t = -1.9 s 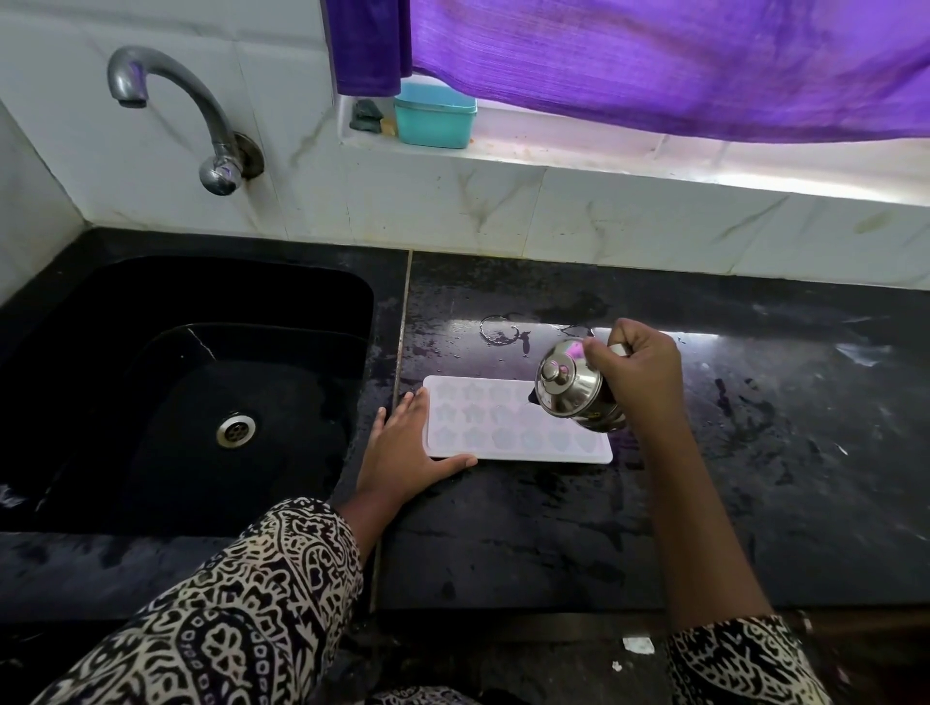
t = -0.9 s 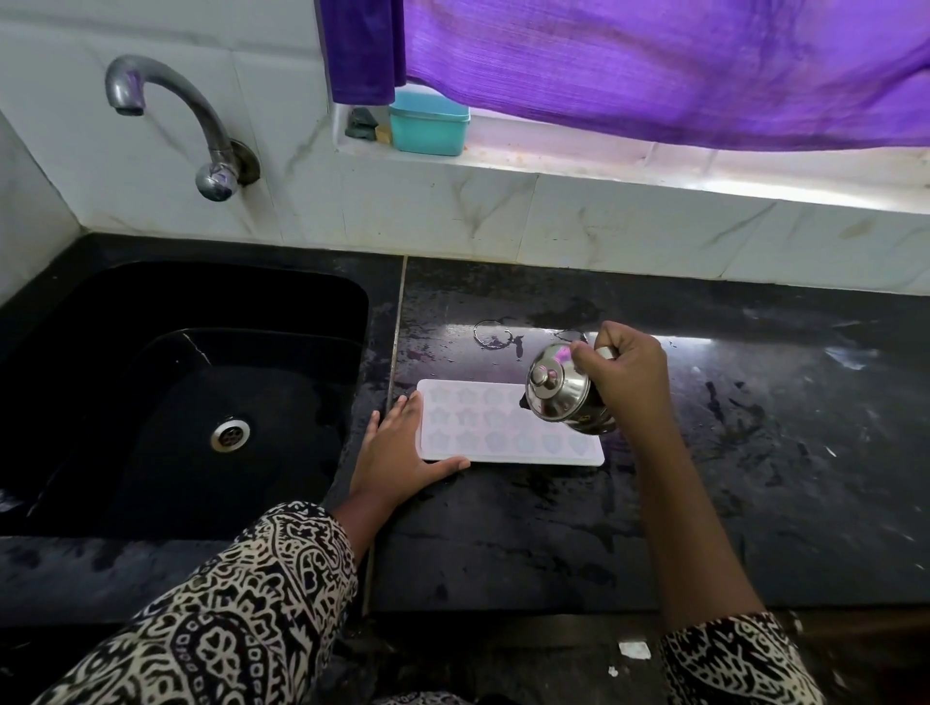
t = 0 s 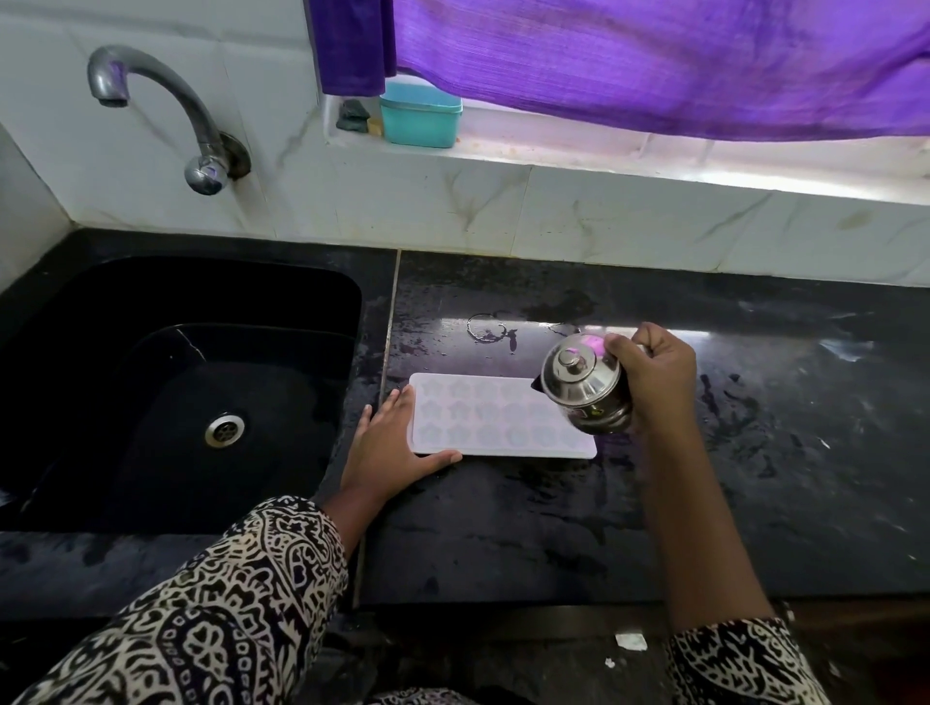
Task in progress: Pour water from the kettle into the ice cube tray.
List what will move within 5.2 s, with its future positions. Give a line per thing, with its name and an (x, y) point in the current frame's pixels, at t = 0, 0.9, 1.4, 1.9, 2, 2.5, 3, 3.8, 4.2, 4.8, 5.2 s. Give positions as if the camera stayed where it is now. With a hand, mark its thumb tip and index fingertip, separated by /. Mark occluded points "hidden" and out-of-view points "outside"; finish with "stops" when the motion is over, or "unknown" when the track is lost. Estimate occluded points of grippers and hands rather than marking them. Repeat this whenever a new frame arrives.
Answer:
small steel kettle: (586, 382) (590, 381) (586, 376) (589, 376) (589, 375) (591, 371) (591, 372) (618, 391) (614, 395) (615, 386) (621, 382)
right hand: (608, 338)/(634, 358) (592, 338)/(626, 353) (587, 334)/(617, 348) (590, 333)/(616, 349) (592, 333)/(617, 347) (592, 327)/(620, 343) (592, 325)/(619, 344) (634, 351)/(660, 367) (618, 356)/(655, 373) (618, 347)/(652, 365) (624, 341)/(657, 362)

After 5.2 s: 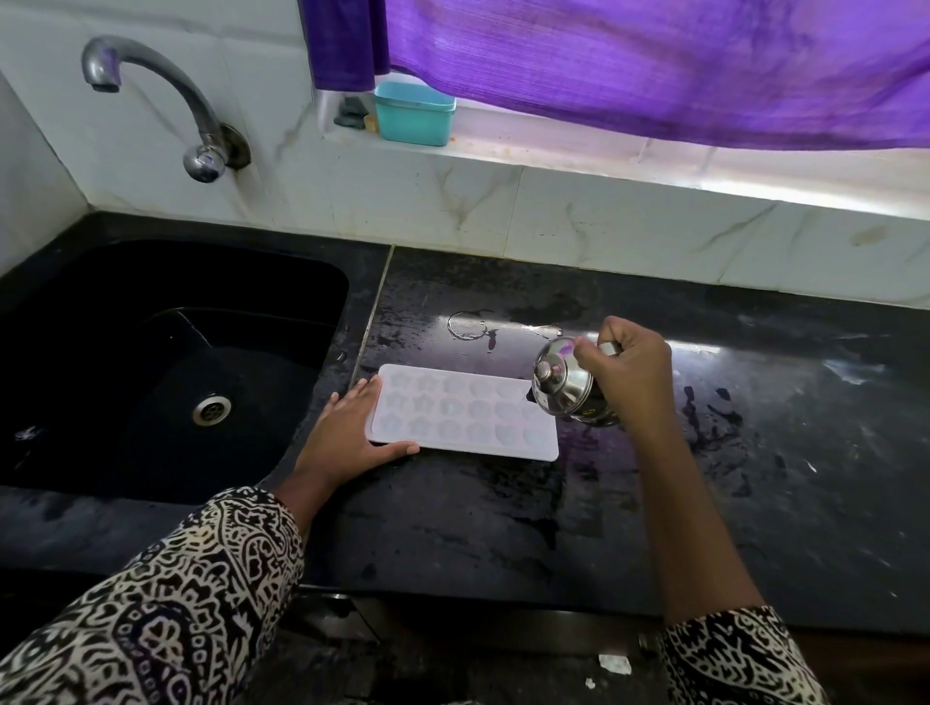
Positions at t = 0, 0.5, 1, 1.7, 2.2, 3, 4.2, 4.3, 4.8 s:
small steel kettle: (573, 381) (575, 380) (580, 374) (589, 380) (603, 398) (603, 392) (612, 385) stops
right hand: (580, 339)/(607, 361) (582, 338)/(609, 359) (588, 334)/(614, 352) (608, 339)/(637, 357) (615, 355)/(641, 377) (609, 351)/(640, 372) (620, 342)/(648, 363) stops

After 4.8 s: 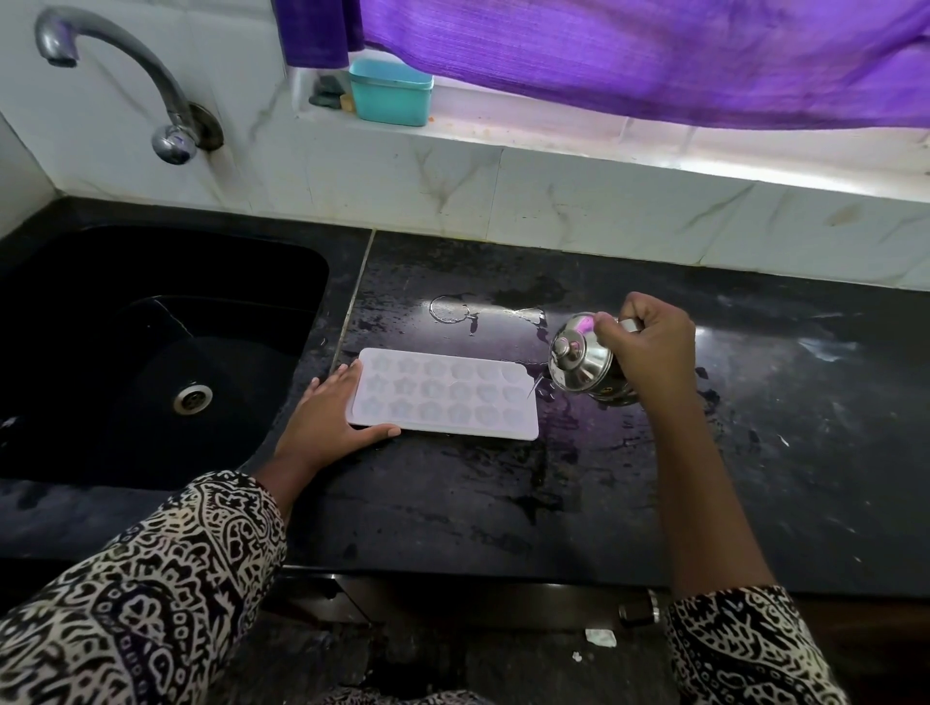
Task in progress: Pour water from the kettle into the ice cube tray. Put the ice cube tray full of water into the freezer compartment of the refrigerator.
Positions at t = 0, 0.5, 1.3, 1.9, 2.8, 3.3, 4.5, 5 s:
small steel kettle: (590, 359) (586, 359) (457, 296) (447, 304) stops
white ice cube tray: (443, 392) (443, 392) (443, 392) (443, 392) (445, 396) (447, 394) (376, 601) outside
left hand: (399, 429)/(358, 356) (398, 428)/(357, 356) (398, 422)/(356, 354) (396, 420)/(359, 353) (361, 387)/(359, 366) (359, 387)/(356, 364) outside/(208, 675) outside
right hand: (598, 314)/(627, 336) (604, 315)/(629, 333) (481, 274)/(489, 277) (475, 285)/(480, 297) (531, 407)/(531, 397) (534, 403)/(539, 390) (478, 518)/(472, 505) outside

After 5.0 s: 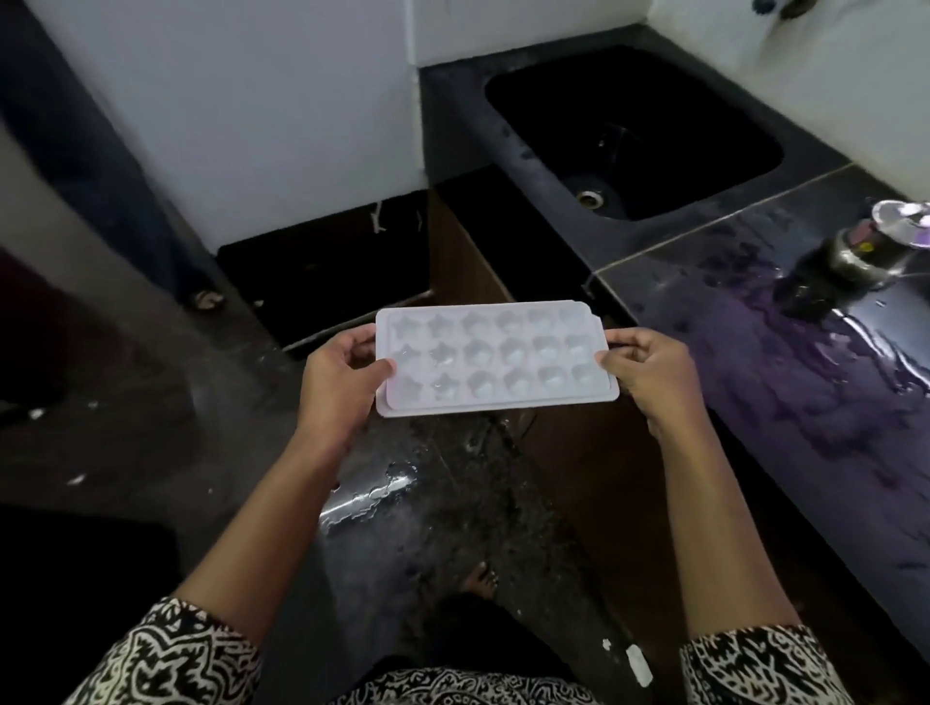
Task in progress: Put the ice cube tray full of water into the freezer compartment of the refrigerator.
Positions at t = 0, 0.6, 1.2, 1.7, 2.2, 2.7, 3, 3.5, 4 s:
white ice cube tray: (494, 358) (244, 549) outside outside outside outside outside outside outside
maroon refrigerator door: hidden outside outside outside outside outside outside outside (45, 328)
left hand: (388, 369)/(387, 331) (90, 676)/(47, 623) outside outside unknown
right hand: (598, 356)/(599, 338) (356, 466)/(350, 447) (37, 652)/(3, 652) outside unknown

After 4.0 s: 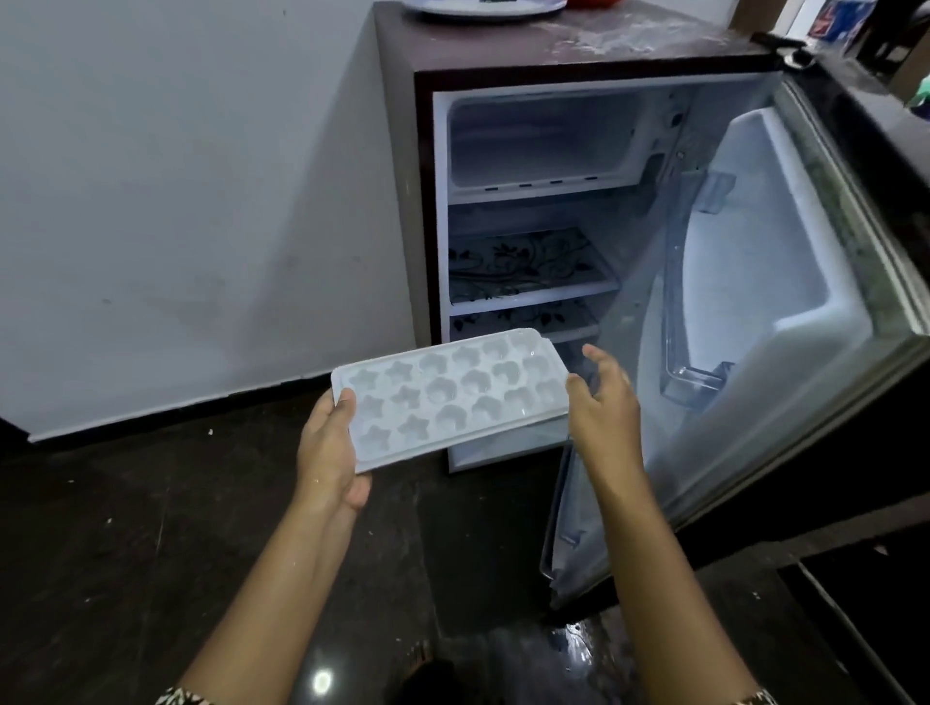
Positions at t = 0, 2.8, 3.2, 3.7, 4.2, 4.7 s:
white ice cube tray: (455, 397) (534, 151) (531, 151) (527, 151) (525, 149) (520, 144)
left hand: (350, 390)/(362, 378) (530, 153)/(488, 136) unknown

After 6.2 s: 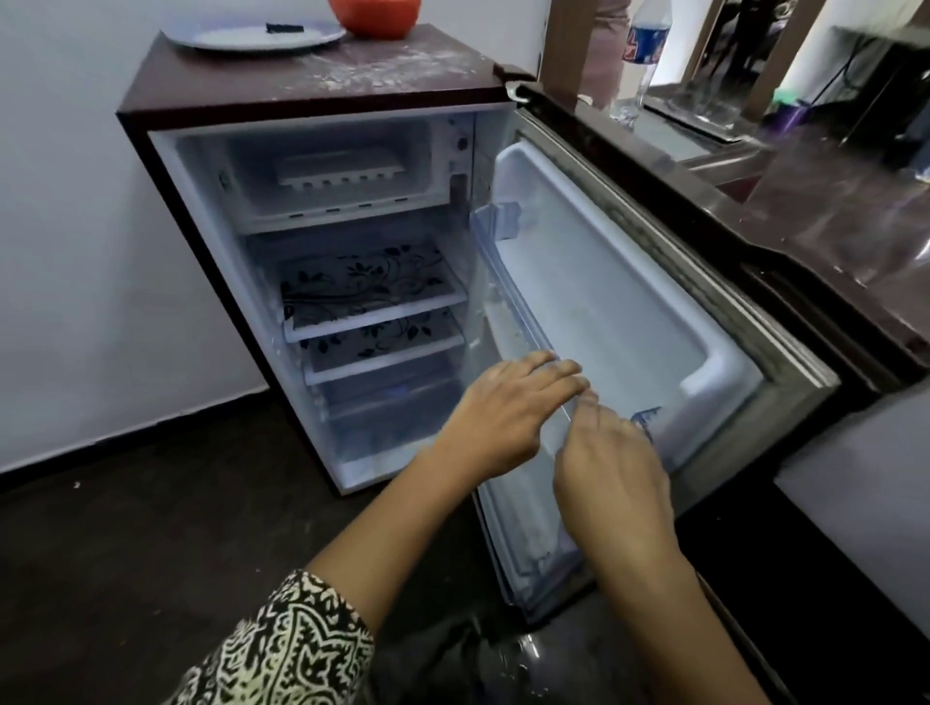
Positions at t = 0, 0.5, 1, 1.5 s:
maroon refrigerator door: (647, 363) (483, 321) (423, 301) (419, 276)
left hand: (527, 408)/(577, 387) (271, 306)/(300, 278) (142, 227)/(118, 160) (135, 163)/(111, 102)
right hand: (580, 445)/(598, 393) (220, 362)/(211, 307) (172, 198)/(173, 177) (190, 169)/(168, 120)

